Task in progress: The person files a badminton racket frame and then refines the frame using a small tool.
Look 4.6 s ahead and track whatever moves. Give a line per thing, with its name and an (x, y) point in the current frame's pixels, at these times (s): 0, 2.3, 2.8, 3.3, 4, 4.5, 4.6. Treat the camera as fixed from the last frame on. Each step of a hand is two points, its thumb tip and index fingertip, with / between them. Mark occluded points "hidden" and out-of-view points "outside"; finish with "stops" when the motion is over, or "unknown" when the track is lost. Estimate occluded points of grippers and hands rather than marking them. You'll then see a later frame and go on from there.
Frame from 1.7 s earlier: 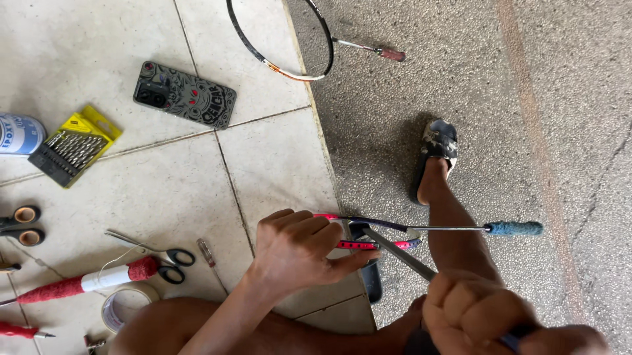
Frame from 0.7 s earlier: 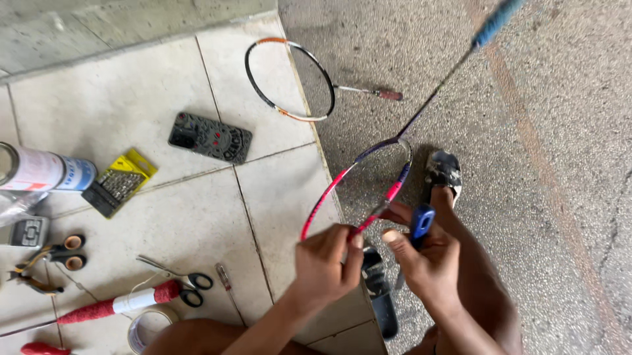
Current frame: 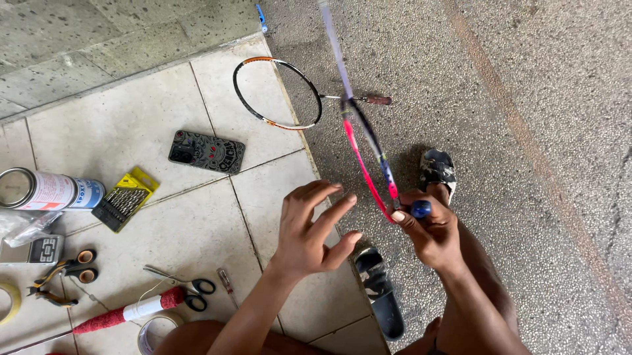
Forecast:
pink and navy badminton racket with blue grip: (350, 99) (284, 242) (281, 242) (282, 242) (280, 241) (276, 252) (282, 257)
flat metal file with blue handle: (421, 210) (358, 240) (360, 243) (375, 242) (385, 245) (451, 170) (435, 166)
left hand: (357, 237)/(358, 200) (363, 253)/(336, 252) (363, 251)/(334, 253) (364, 249)/(333, 253) (366, 248)/(338, 249) (345, 215)/(335, 212) (342, 214)/(338, 210)
right hand: (388, 212)/(392, 205) (380, 265)/(375, 260) (389, 273)/(391, 269) (424, 265)/(395, 250) (449, 277)/(403, 256) (487, 165)/(476, 155) (457, 162)/(453, 154)

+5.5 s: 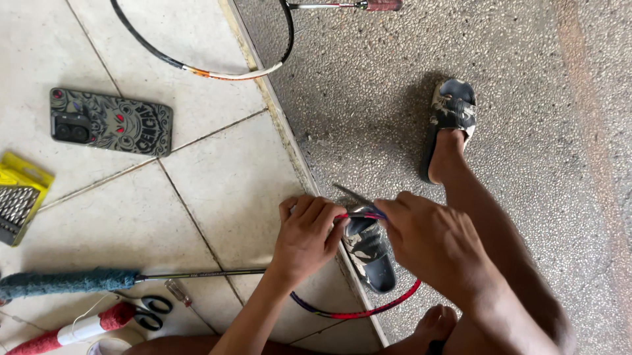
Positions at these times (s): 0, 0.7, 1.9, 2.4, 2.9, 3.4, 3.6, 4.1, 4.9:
flat metal file with blue handle: (375, 208) (362, 221) (375, 220) (377, 221) (375, 224) (365, 223) (379, 223) (379, 222) (419, 147)
right hand: (387, 221)/(381, 213) (379, 236)/(376, 232) (388, 241)/(381, 227) (390, 244)/(383, 226) (389, 246)/(376, 227) (379, 241)/(373, 228) (390, 237)/(380, 221) (391, 242)/(380, 223) (441, 169)/(433, 166)

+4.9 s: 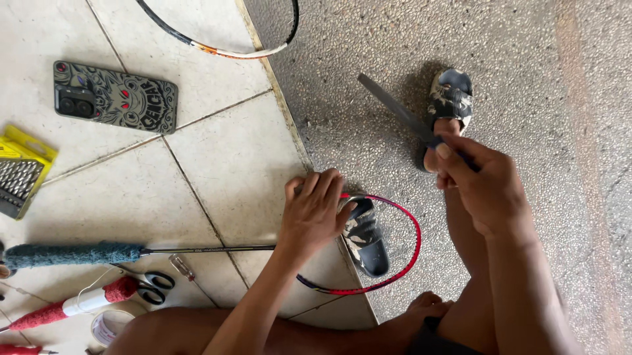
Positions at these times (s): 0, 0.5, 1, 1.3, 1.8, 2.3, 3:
pink and navy badminton racket with blue grip: (273, 248) (269, 242) (281, 244) (287, 243) (280, 244) (274, 242) (280, 237)
flat metal file with blue handle: (420, 128) (402, 156) (503, 136) (527, 144) (551, 144) (529, 144) (536, 136)
left hand: (353, 200)/(344, 190) (351, 190)/(341, 187) (430, 296)/(384, 267) (449, 304)/(369, 296) (395, 292)/(361, 302) (404, 286)/(358, 300) (394, 292)/(358, 295)
right hand: (440, 149)/(433, 146) (387, 182)/(406, 194) (443, 246)/(483, 238) (451, 263)/(496, 249) (452, 270)/(496, 261) (444, 268)/(487, 260) (448, 262)/(488, 252)

